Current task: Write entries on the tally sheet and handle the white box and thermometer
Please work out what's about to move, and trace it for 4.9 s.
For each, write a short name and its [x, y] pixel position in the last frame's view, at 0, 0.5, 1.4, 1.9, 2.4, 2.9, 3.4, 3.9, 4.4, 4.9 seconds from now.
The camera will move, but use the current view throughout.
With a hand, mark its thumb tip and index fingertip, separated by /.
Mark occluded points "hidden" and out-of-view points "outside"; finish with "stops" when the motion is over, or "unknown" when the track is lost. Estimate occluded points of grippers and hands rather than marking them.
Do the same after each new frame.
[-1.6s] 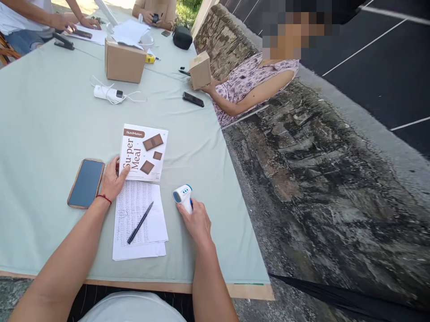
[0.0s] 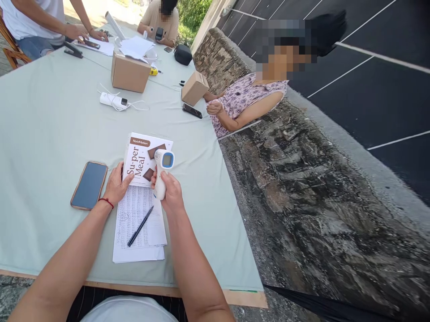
white Super Meal box: [147, 161] [145, 156] [150, 155] [152, 161] [156, 162] stops
black pen: [140, 226] [140, 226] [140, 226] [142, 224] [144, 217] [183, 225] [176, 221] stops
white and blue infrared thermometer: [162, 170] [180, 202] [177, 197] [177, 206] stops
left hand: [133, 173]/[128, 163] [133, 168]/[127, 158] [135, 175]/[119, 151] [134, 177]/[127, 159] [136, 193]/[122, 157] stops
right hand: [161, 171]/[155, 173] [171, 206]/[171, 206] [169, 205]/[176, 196] [158, 213]/[153, 204] [156, 217]/[151, 216] [160, 215]/[161, 215] [156, 213]/[155, 216] stops

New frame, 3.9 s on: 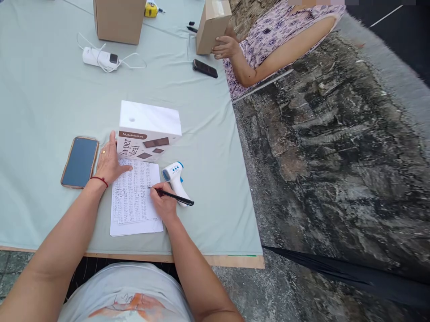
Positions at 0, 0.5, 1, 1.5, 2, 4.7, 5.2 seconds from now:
black pen: [173, 196] [174, 196] [173, 196] [174, 196] [173, 196] [125, 185] [125, 185]
white and blue infrared thermometer: [175, 181] [175, 181] [175, 181] [175, 181] [175, 181] [149, 171] [147, 171]
left hand: [131, 169]/[114, 130] [130, 168]/[114, 130] [130, 168]/[114, 130] [130, 168]/[114, 129] [130, 168]/[114, 129] [131, 157]/[120, 134] unknown
right hand: [152, 189]/[152, 191] [153, 188]/[154, 191] [153, 190]/[154, 191] [154, 189]/[155, 191] [154, 190]/[155, 192] [144, 176]/[141, 182] [142, 177]/[138, 180]

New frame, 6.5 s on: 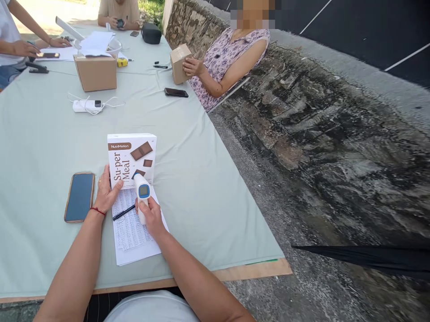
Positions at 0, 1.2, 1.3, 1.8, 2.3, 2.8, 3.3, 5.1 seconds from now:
black pen: [125, 212] [125, 212] [125, 212] [125, 212] [125, 212] [125, 212] [125, 212] [177, 213]
white and blue infrared thermometer: [142, 195] [143, 194] [144, 195] [145, 191] [145, 192] [168, 184] [165, 185] [173, 189]
left hand: [123, 179]/[114, 163] [127, 181]/[111, 163] [128, 182]/[112, 163] [129, 180]/[117, 164] [128, 180]/[116, 164] [127, 179]/[115, 164] [128, 179]/[115, 163] [132, 182]/[119, 165]
right hand: [139, 201]/[136, 203] [138, 200]/[137, 205] [138, 201]/[137, 205] [142, 197]/[142, 204] [142, 200]/[142, 202] [165, 187]/[162, 193] [162, 188]/[161, 195] [160, 208]/[159, 206]

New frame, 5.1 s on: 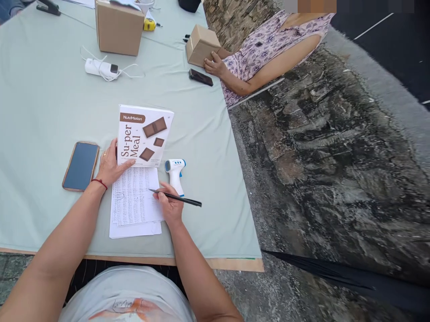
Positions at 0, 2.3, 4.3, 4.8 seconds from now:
black pen: [177, 198] [173, 198] [174, 199] [156, 202]
right hand: [158, 191]/[157, 189] [153, 194]/[151, 195] [155, 194]/[154, 196] [158, 187]/[156, 178]

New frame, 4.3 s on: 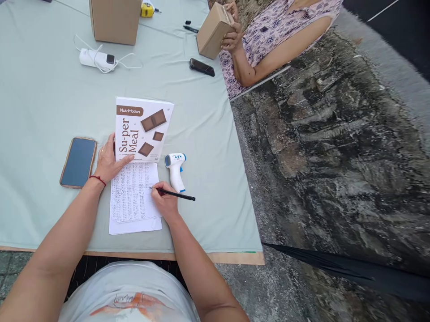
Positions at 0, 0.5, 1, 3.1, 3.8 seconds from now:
black pen: [174, 194] [155, 197] [133, 183] stops
white and blue infrared thermometer: [176, 170] [176, 170] [174, 165] [146, 169] [146, 169]
right hand: [154, 190]/[153, 192] [157, 183]/[155, 174] [162, 182]/[168, 170] [141, 179]/[140, 179] [140, 181]/[139, 178]

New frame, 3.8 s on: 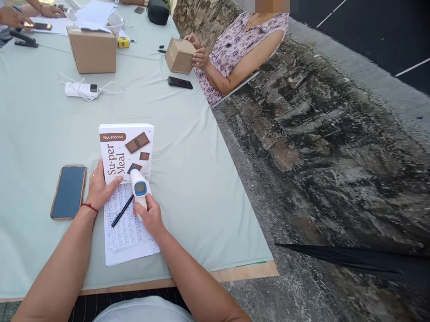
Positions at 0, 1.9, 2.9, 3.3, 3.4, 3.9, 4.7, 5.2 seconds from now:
black pen: [123, 210] [123, 210] [123, 210] [123, 210] [123, 210] [128, 214] [190, 202] [180, 223]
white and blue infrared thermometer: [139, 190] [175, 204] [172, 183] [176, 194] stops
right hand: [134, 204]/[134, 199] [165, 218]/[163, 213] [157, 194]/[159, 183] [139, 207]/[127, 198] [136, 207]/[122, 198] [133, 208]/[117, 199] [163, 196]/[161, 203] [153, 204]/[154, 204]

